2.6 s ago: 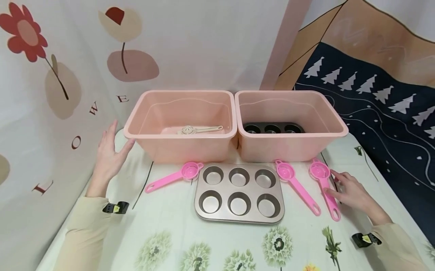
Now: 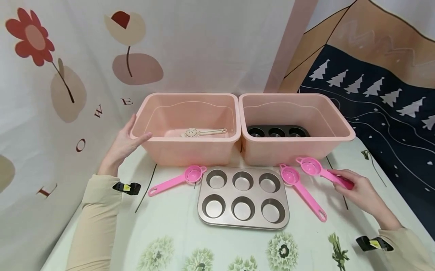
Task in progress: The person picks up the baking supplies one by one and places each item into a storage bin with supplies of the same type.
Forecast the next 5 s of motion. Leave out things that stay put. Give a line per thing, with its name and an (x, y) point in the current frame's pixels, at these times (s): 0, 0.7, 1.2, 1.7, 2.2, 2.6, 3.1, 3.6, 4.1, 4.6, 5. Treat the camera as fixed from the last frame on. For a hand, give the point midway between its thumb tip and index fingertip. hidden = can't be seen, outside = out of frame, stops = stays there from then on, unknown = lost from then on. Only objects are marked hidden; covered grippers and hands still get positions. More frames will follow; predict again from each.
pink egg separator: (325, 173) (302, 169) (287, 167) (276, 167) (262, 166) (251, 165) (240, 162) (229, 161) (219, 152) (213, 137) (210, 128)
right hand: (327, 179) (304, 173) (290, 171) (278, 170) (264, 169) (254, 168) (243, 165) (232, 163) (223, 154) (219, 140) (215, 130)

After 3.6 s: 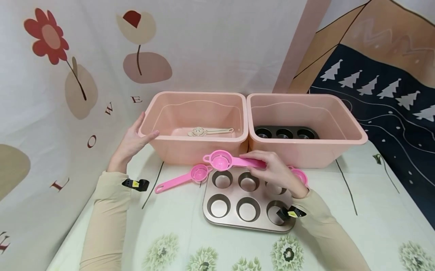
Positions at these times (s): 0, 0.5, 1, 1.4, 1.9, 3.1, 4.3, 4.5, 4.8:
pink egg separator: (236, 161) (225, 152) (220, 137) (217, 128) (211, 120) (202, 122) hidden hidden hidden
right hand: (239, 163) (229, 154) (226, 140) (223, 130) (214, 122) (204, 123) (207, 121) (210, 121) (213, 122)

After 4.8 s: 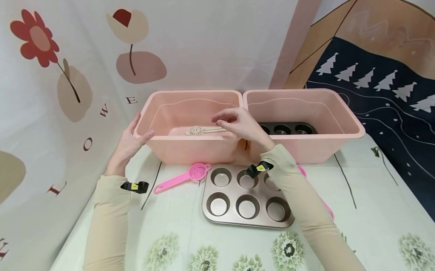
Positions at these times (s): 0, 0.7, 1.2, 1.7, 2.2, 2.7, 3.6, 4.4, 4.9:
right hand: (209, 120) (218, 128) (230, 137) (247, 145) (260, 155) (270, 168) (289, 177) (303, 180) (307, 189)

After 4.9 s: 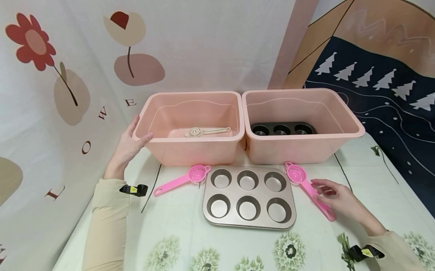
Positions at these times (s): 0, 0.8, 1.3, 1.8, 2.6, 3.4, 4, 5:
pink egg separator: (309, 189) (312, 183) (312, 178) (294, 174) (271, 172) (249, 176) (235, 171) (223, 157)
right hand: (308, 190) (314, 188) (314, 184) (297, 179) (275, 177) (252, 179) (239, 175) (229, 160)

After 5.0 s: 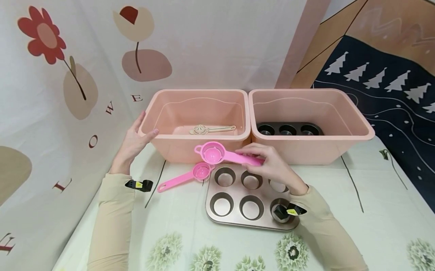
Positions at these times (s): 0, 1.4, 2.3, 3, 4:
pink egg separator: (230, 156) (213, 134) (202, 127) (197, 117) (205, 117)
right hand: (234, 159) (218, 137) (207, 128) (200, 118) (205, 107)

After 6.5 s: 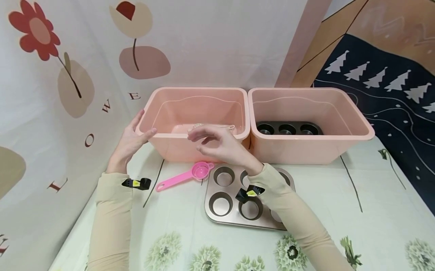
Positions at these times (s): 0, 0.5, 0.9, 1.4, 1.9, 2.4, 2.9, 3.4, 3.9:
pink egg separator: (186, 176) (186, 176) (186, 176) (186, 176) (186, 176) (186, 175) (186, 166) (178, 177) (174, 177)
right hand: (186, 142) (186, 153) (186, 160) (187, 163) (187, 168) (189, 168) (189, 168) (186, 176) (182, 182)

